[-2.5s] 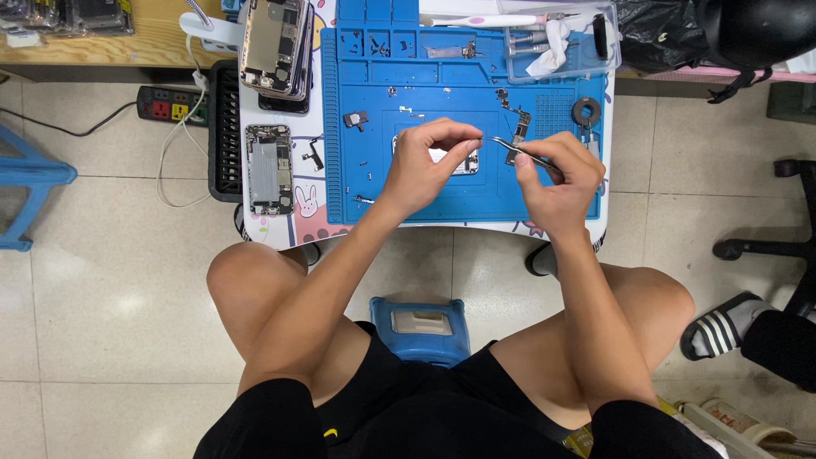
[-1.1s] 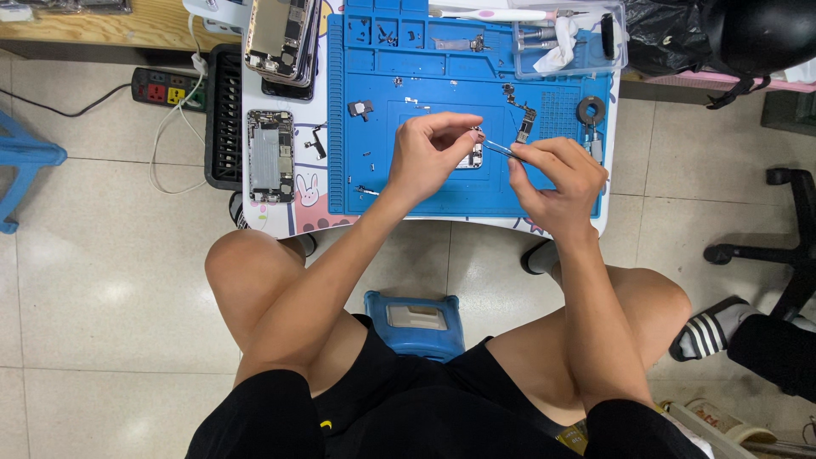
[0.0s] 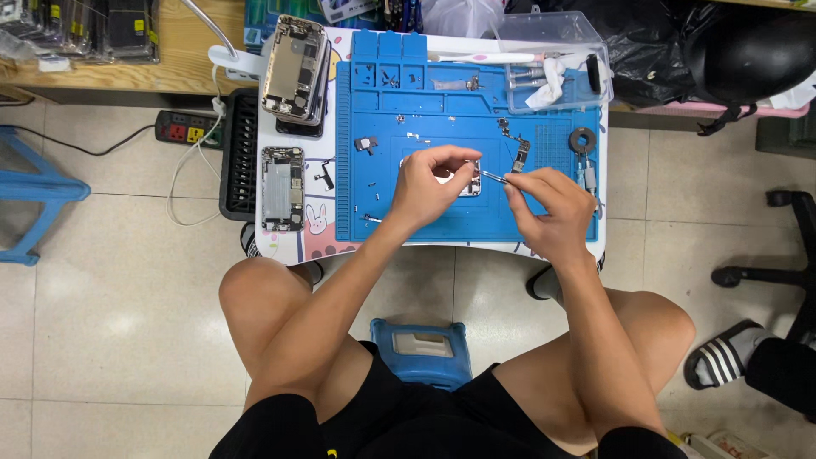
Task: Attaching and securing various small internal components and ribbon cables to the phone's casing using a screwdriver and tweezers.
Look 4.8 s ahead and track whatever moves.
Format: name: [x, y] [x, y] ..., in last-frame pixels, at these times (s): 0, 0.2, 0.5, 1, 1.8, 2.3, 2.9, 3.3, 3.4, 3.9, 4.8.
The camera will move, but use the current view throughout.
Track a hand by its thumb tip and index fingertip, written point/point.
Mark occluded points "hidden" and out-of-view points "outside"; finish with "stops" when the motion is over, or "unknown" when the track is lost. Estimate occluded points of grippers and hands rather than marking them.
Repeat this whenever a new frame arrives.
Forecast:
left hand: [470, 173]/[483, 158] [465, 162]/[476, 152] [457, 184]/[462, 172] [474, 198]/[474, 172] [472, 199]/[476, 174] [471, 201]/[476, 173] [471, 200]/[481, 172] [471, 202]/[478, 174] stops
right hand: [511, 182]/[502, 182] [520, 176]/[515, 173] [518, 176]/[514, 171] [505, 178]/[503, 174] [503, 178]/[502, 175] [504, 176]/[502, 174] [504, 175]/[500, 174] [504, 177]/[502, 174] [504, 177]/[502, 174] [500, 174]/[498, 172] [496, 172]/[497, 171]

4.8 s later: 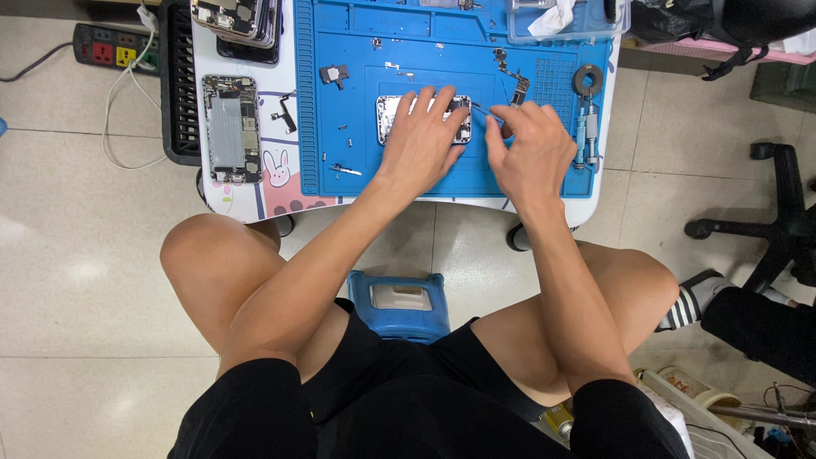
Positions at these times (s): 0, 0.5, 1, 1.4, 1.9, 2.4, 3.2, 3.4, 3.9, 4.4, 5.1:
curved metal tweezers: [497, 120] [506, 117] [511, 119] [505, 117] [491, 122] [510, 113] [517, 118] [491, 129] [479, 123] [476, 121] hidden
tiny thin black phone part: hidden [475, 105] [481, 105] [472, 89] [466, 98] [475, 88] [483, 88] [472, 106] [469, 105] hidden hidden
left hand: [460, 148]/[464, 115] [457, 144]/[461, 116] [461, 129]/[456, 105] [462, 90]/[461, 101] [465, 92]/[467, 97] [466, 87]/[478, 89] [465, 92]/[468, 82] [453, 123]/[449, 110] [454, 135]/[457, 111] [456, 132]/[462, 109] [459, 131]/[467, 106]
right hand: [492, 116]/[493, 114] [505, 118]/[504, 115] [510, 118]/[507, 117] [504, 118]/[499, 113] [494, 125]/[491, 120] [509, 112]/[502, 107] [514, 115]/[509, 110] [494, 125]/[490, 121] [484, 131]/[478, 119] [480, 140]/[475, 118] [469, 153]/[469, 131]

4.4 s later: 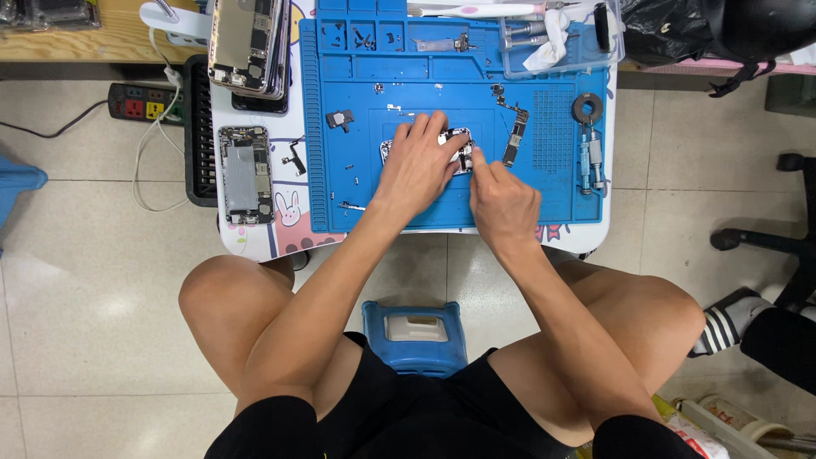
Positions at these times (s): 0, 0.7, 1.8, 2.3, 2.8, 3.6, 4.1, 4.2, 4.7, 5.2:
curved metal tweezers: [476, 153] hidden [478, 153] [478, 151] [484, 153] [479, 152] [478, 148] [478, 148] [483, 147] [546, 148]
right hand: [481, 171]/[474, 151] [471, 184]/[470, 163] [483, 179]/[473, 166] [481, 179]/[473, 163] [483, 175]/[476, 164] [479, 177]/[474, 165] [479, 174]/[473, 160] [479, 172]/[473, 159] [485, 170]/[475, 162] [553, 159]/[559, 129]

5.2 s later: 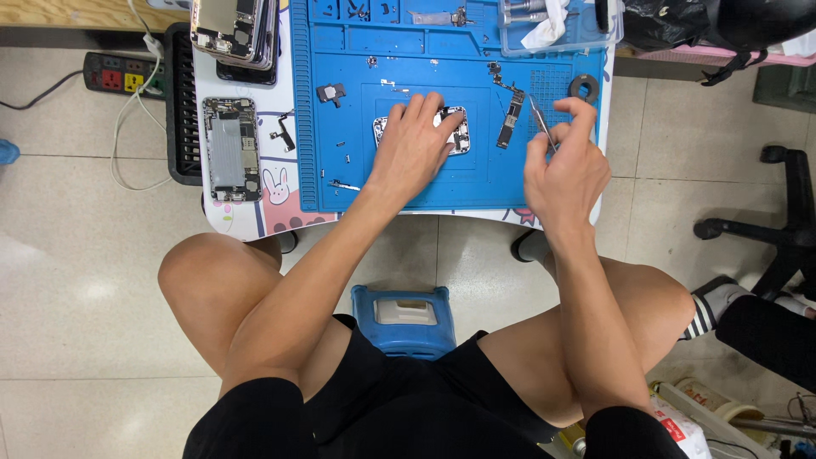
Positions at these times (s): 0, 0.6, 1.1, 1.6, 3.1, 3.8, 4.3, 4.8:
curved metal tweezers: [544, 129] [560, 160] [549, 170] stops
small black speaker module: [330, 93] [330, 93] [330, 93] [337, 92] [403, 81] [447, 105] [449, 113] [451, 114]
left hand: [451, 146]/[458, 120] [412, 117]/[418, 108] [339, 105]/[334, 86] [323, 103]/[338, 91] [397, 94]/[400, 89] [441, 113]/[443, 109] [445, 121]/[447, 117] [446, 127]/[446, 127]
right hand: [550, 141]/[558, 110] [562, 166]/[569, 166] [577, 138]/[574, 125] [581, 122]/[572, 110] [548, 127]/[540, 120] [446, 149]/[456, 121] [437, 162]/[450, 135] [455, 161]/[461, 145]

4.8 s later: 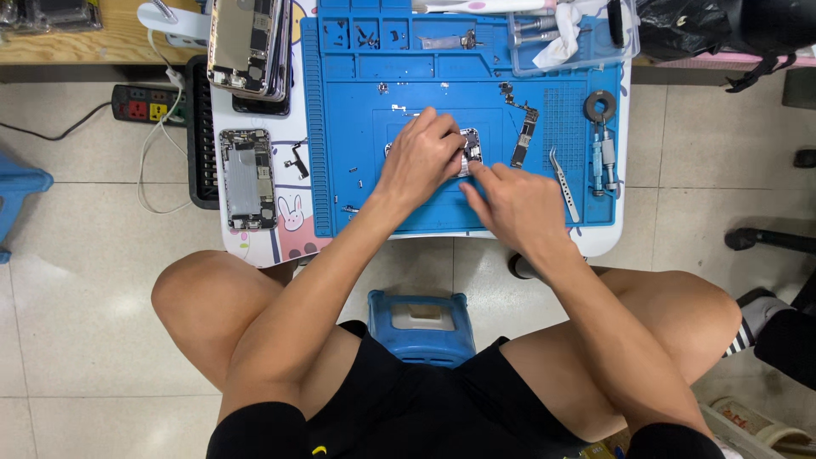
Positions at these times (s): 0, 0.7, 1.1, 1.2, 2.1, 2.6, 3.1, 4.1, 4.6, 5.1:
left hand: [458, 151]/[458, 151] [458, 149]/[460, 149] [458, 148]/[459, 151] [458, 149]/[459, 147] [460, 152]/[443, 143] [448, 145]/[452, 137] [447, 145]/[451, 140] [453, 168]/[451, 147] [452, 164]/[453, 151] [452, 144]/[447, 156]
right hand: [467, 186]/[473, 170] [473, 161]/[477, 149] [468, 161]/[477, 141] [467, 161]/[476, 139] [480, 152]/[482, 150] [474, 156]/[477, 146] [477, 149]/[477, 137] [471, 148]/[476, 136] [478, 143]/[475, 138] [481, 148]/[478, 134]

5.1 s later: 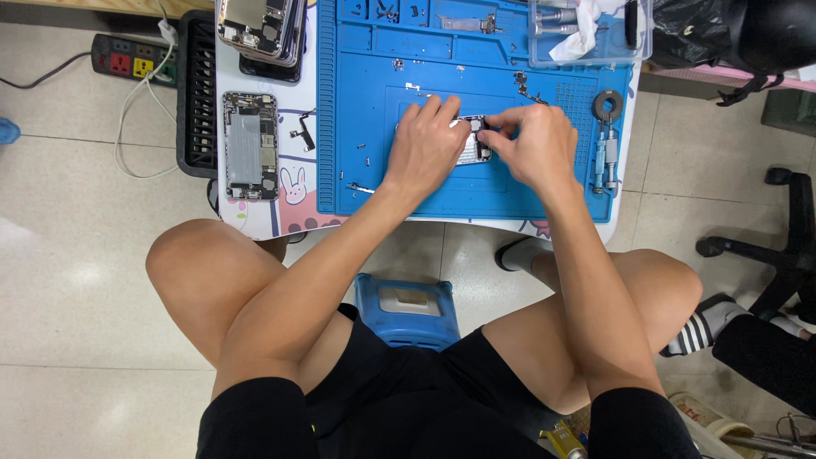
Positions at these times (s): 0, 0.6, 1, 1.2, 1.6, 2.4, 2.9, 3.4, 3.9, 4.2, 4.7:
small black speaker module: [476, 125] [475, 125] [475, 126] [475, 126] [473, 125] [472, 143] stops
left hand: [464, 128]/[457, 140] [466, 128]/[461, 137] [468, 128]/[464, 135] [470, 128]/[465, 134] [465, 133]/[466, 133] [468, 144]/[467, 144] [464, 155]/[468, 148] [445, 168]/[464, 147] [450, 168]/[462, 153] [430, 124]/[427, 113] [376, 107]/[367, 111]
right hand: [493, 135]/[491, 121] [492, 133]/[492, 120] [494, 130]/[493, 119] [491, 131]/[493, 109] [492, 130]/[491, 115] [484, 147]/[490, 139] [482, 143]/[489, 137] [482, 144]/[489, 138] [488, 154]/[489, 138] [490, 155]/[496, 124] [588, 133]/[599, 116]

